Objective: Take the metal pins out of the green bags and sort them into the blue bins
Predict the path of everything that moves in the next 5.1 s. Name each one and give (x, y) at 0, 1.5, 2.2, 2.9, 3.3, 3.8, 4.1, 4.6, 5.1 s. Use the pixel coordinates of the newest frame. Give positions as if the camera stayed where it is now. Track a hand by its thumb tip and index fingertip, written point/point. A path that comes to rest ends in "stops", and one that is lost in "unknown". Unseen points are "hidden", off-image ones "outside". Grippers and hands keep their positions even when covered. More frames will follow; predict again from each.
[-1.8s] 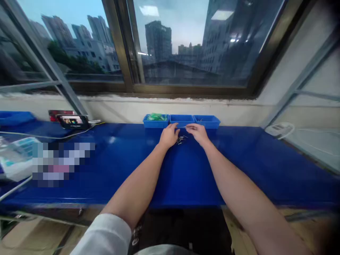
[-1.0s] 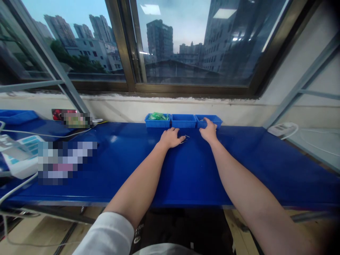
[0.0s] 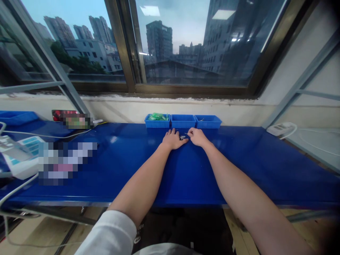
thin metal pin: (187, 135) (188, 126) hidden hidden hidden hidden hidden hidden hidden
left hand: (188, 139)/(179, 132) (181, 130)/(179, 125) (185, 136)/(181, 131) (188, 141)/(183, 133) (187, 136)/(180, 127) (182, 130)/(184, 130) (180, 126)/(181, 129) (171, 124)/(171, 119) (189, 141)/(181, 132)
right hand: (189, 134)/(188, 135) (191, 129)/(189, 126) (191, 131)/(189, 123) (187, 135)/(186, 137) (192, 138)/(191, 136) (186, 132)/(184, 133) (183, 130)/(184, 128) (189, 130)/(188, 127) (190, 130)/(193, 120)

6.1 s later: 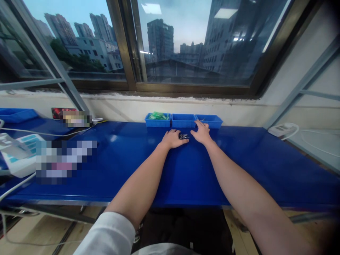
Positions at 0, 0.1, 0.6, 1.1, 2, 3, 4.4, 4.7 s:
left hand: (189, 140)/(181, 132) (189, 140)/(181, 132) (180, 132)/(174, 121) (175, 133)/(176, 134) (175, 133)/(175, 129) (177, 132)/(177, 131) (177, 129)/(178, 129) (178, 128)/(178, 129)
right hand: (192, 131)/(194, 121) (193, 128)/(194, 120) (192, 127)/(190, 125) (196, 134)/(192, 125) (198, 131)/(194, 124) (198, 124)/(197, 124) (197, 121)/(198, 121) (212, 113)/(210, 114)

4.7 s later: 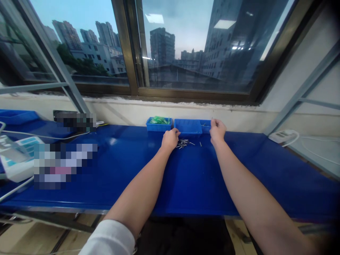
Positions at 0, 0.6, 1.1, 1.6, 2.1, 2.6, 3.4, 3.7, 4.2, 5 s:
thin metal pin: (201, 144) (201, 144) (205, 142) (207, 140) (192, 130) (188, 128) hidden hidden hidden hidden
left hand: (179, 133)/(179, 133) (179, 133)/(179, 133) (178, 134)/(175, 126) (185, 135)/(184, 132) (180, 127)/(181, 128) (183, 134)/(184, 132) (183, 138)/(184, 141) (181, 139)/(183, 141) (186, 138)/(187, 139) (183, 134)/(182, 131)
right hand: (213, 118)/(211, 120) (210, 121)/(210, 120) (194, 130)/(194, 128) (207, 142)/(209, 142) (191, 131)/(192, 134) (187, 128)/(188, 129) (187, 143)/(186, 139) (186, 142)/(185, 142) (190, 135)/(189, 139) (192, 132)/(191, 131)

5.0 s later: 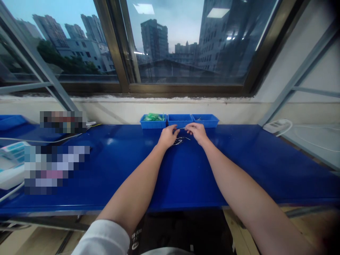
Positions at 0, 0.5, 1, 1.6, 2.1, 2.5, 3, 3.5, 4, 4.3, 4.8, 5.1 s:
left hand: (178, 130)/(178, 127) (173, 131)/(173, 127) (183, 136)/(180, 136) (180, 132)/(182, 131) (180, 133)/(181, 135) (179, 133)/(180, 136) (174, 131)/(175, 128) (183, 135)/(181, 134) (187, 143)/(183, 134) (182, 139)/(182, 134) (183, 137)/(183, 134) (182, 134)/(183, 134)
right hand: (187, 127)/(186, 127) (195, 127)/(196, 118) (185, 137)/(184, 137) (184, 133)/(184, 134) (183, 131)/(182, 130) (182, 133)/(182, 132) (185, 130)/(185, 119) (187, 132)/(185, 125) (187, 139)/(182, 137) (186, 136)/(184, 134) (183, 132)/(184, 134) (181, 131)/(185, 132)

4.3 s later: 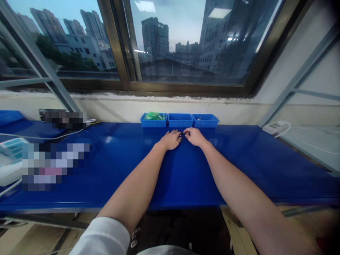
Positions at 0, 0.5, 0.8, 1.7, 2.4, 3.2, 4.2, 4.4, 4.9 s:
left hand: (181, 138)/(182, 133) (182, 137)/(182, 133) (182, 133)/(183, 133) (177, 127)/(179, 127) (178, 133)/(177, 131) (177, 136)/(178, 134) (178, 131)/(180, 130) stops
right hand: (186, 135)/(183, 133) (183, 131)/(184, 134) (181, 130)/(185, 131) (187, 126)/(187, 126) (181, 130)/(186, 118) (180, 136)/(179, 136) (184, 127)/(185, 134) (183, 127)/(184, 134) (183, 129)/(182, 127)

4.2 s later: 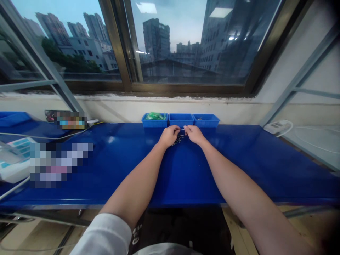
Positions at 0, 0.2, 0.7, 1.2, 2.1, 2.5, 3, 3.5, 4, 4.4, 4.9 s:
thin metal pin: (182, 129) (182, 129) (181, 128) (188, 124) hidden hidden hidden hidden hidden hidden hidden
thin metal pin: hidden hidden hidden hidden hidden hidden hidden (183, 130) (184, 129) (194, 120) hidden
left hand: (179, 131)/(181, 130) (178, 131)/(180, 131) (178, 129)/(179, 130) (173, 129)/(174, 125) (185, 136)/(183, 133) (183, 138)/(182, 127) (181, 136)/(184, 132) (180, 131)/(182, 131) (180, 129)/(181, 129) (176, 131)/(178, 127) (178, 132)/(179, 130)
right hand: (184, 127)/(186, 134) (184, 127)/(185, 134) (184, 129)/(183, 127) (191, 127)/(190, 124) (186, 133)/(183, 129) (182, 137)/(181, 136) (184, 133)/(183, 135) (184, 127)/(185, 133) (188, 127)/(186, 127) (196, 124)/(195, 119) (197, 127)/(201, 116)

